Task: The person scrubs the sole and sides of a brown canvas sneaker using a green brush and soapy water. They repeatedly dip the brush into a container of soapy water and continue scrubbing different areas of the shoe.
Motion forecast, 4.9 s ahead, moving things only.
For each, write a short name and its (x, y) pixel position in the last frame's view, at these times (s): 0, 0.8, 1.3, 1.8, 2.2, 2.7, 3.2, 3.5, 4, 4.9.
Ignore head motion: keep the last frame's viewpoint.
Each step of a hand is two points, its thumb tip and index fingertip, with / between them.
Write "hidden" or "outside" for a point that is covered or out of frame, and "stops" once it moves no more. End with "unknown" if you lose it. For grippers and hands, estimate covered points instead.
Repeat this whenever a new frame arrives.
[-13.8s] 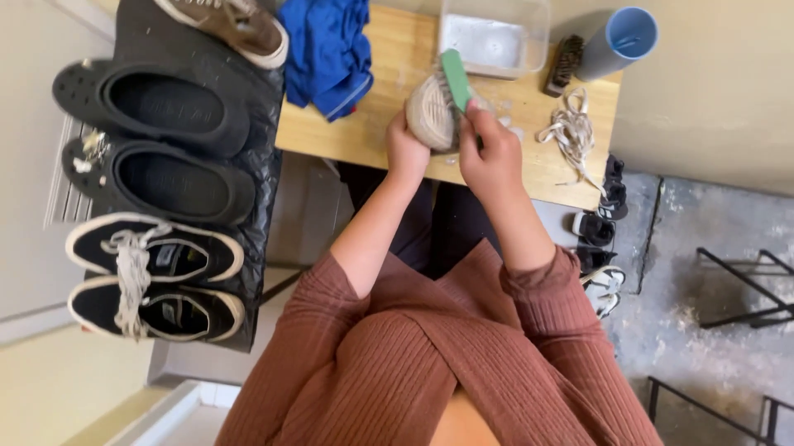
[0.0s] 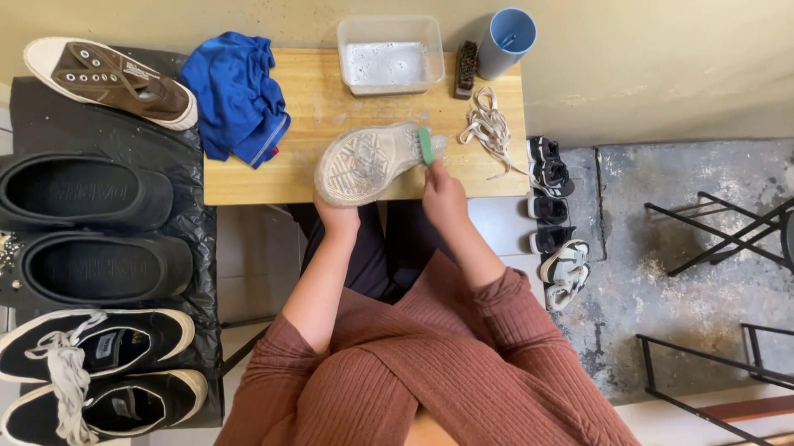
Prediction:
brown canvas sneaker with off-white sole: (375, 161) (375, 152) (386, 149) (378, 149) (377, 144) (373, 137) (392, 144) (395, 147) (378, 146) (384, 152)
green scrub brush: (427, 151) (424, 52) (399, 57) (430, 37) (428, 77) (405, 122) (367, 151) (369, 148) (407, 122) (414, 141)
left hand: (351, 170)/(368, 162) (341, 158)/(359, 148) (339, 144)/(363, 136) (335, 145)/(353, 138) (332, 141)/(347, 132) (324, 137)/(345, 126) (339, 145)/(353, 144) (342, 157)/(354, 155) (326, 154)/(344, 149) (327, 159)/(344, 156)
right hand: (425, 181)/(422, 169) (432, 67)/(435, 68) (415, 66)/(416, 67) (432, 63)/(437, 65) (437, 84)/(439, 86) (407, 150)/(400, 140) (389, 182)/(380, 161) (392, 178)/(384, 165) (416, 162)/(412, 157) (424, 180)/(421, 163)

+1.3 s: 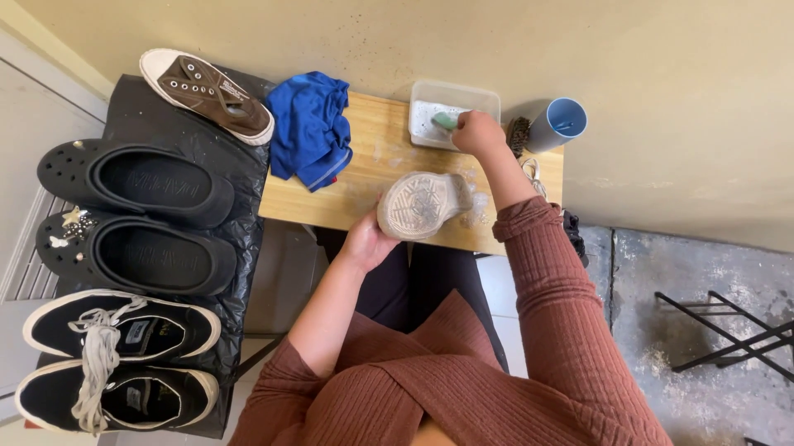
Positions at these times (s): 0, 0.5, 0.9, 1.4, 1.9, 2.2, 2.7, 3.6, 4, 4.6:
brown canvas sneaker with off-white sole: (424, 204) (416, 203) (415, 198) (412, 190) (426, 198) (428, 201) (413, 198) (417, 204) stops
green scrub brush: (448, 123) (480, 113) (475, 148) (447, 184) (409, 204) (412, 202) (448, 184) (450, 201) (440, 197) (466, 186)
left hand: (382, 192)/(405, 189) (377, 191)/(394, 188) (374, 187)/(389, 181) (369, 182)/(389, 175) (378, 191)/(390, 191) (377, 200)/(387, 201) (364, 196)/(380, 194) (364, 200)/(379, 200) stops
right hand: (461, 134)/(461, 134) (478, 134)/(482, 137) (481, 156)/(482, 157) (443, 210)/(439, 199) (424, 236)/(418, 215) (428, 233)/(421, 220) (450, 222)/(446, 216) (453, 239)/(451, 221) (451, 226)/(447, 214) (461, 211)/(458, 206)

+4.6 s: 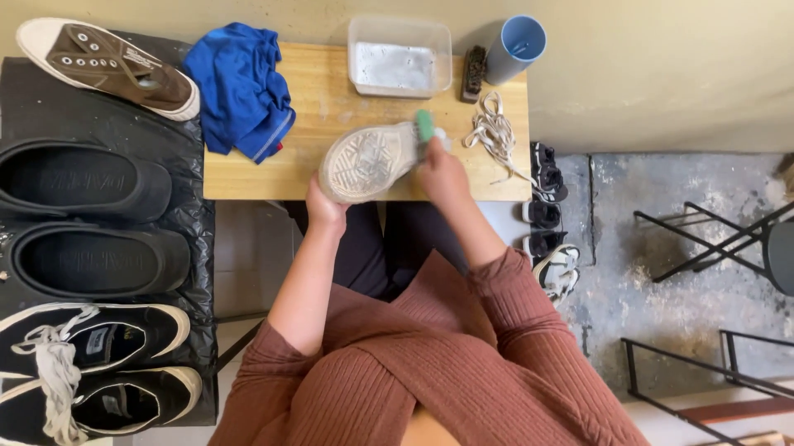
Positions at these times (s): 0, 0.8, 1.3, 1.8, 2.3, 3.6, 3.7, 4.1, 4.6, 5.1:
green scrub brush: (427, 131) (394, 167) (430, 136) (410, 141) (381, 173) (410, 143) (406, 156) (423, 141) (431, 146) (404, 171)
right hand: (424, 159)/(422, 154) (407, 196)/(404, 179) (427, 168)/(426, 157) (415, 175)/(411, 161) (397, 203)/(392, 188) (417, 181)/(415, 172) (419, 183)/(417, 175) (428, 168)/(426, 162) (425, 179)/(421, 170) (414, 209)/(418, 185)

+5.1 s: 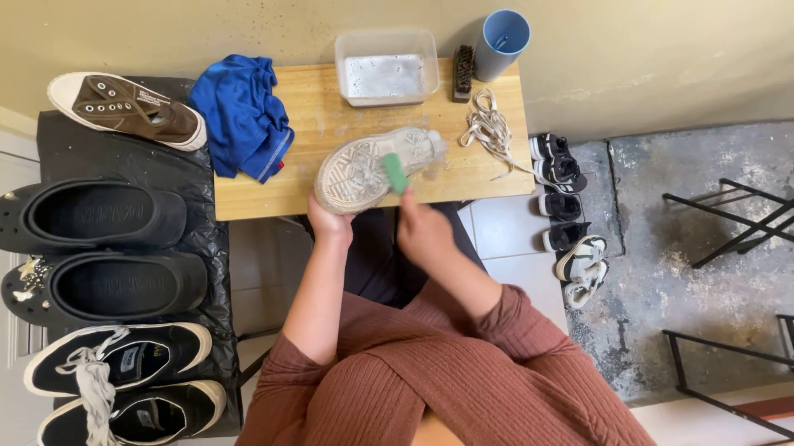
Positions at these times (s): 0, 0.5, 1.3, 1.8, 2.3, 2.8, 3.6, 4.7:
green scrub brush: (396, 177) (443, 153) (396, 148) (408, 145) (416, 143) (387, 182) (427, 140) (360, 164)
left hand: (314, 180)/(330, 174) (322, 186)/(335, 182) (321, 188)/(334, 181) (324, 192)/(337, 185) (328, 182)/(342, 178) (328, 179)/(341, 175) (323, 180)/(336, 176) (339, 172)/(354, 172)
right hand: (409, 212)/(412, 188) (437, 182)/(437, 170) (409, 186)/(406, 172) (419, 174)/(417, 164) (416, 172)/(413, 168) (403, 211)/(402, 191) (428, 175)/(428, 163) (378, 204)/(373, 181)

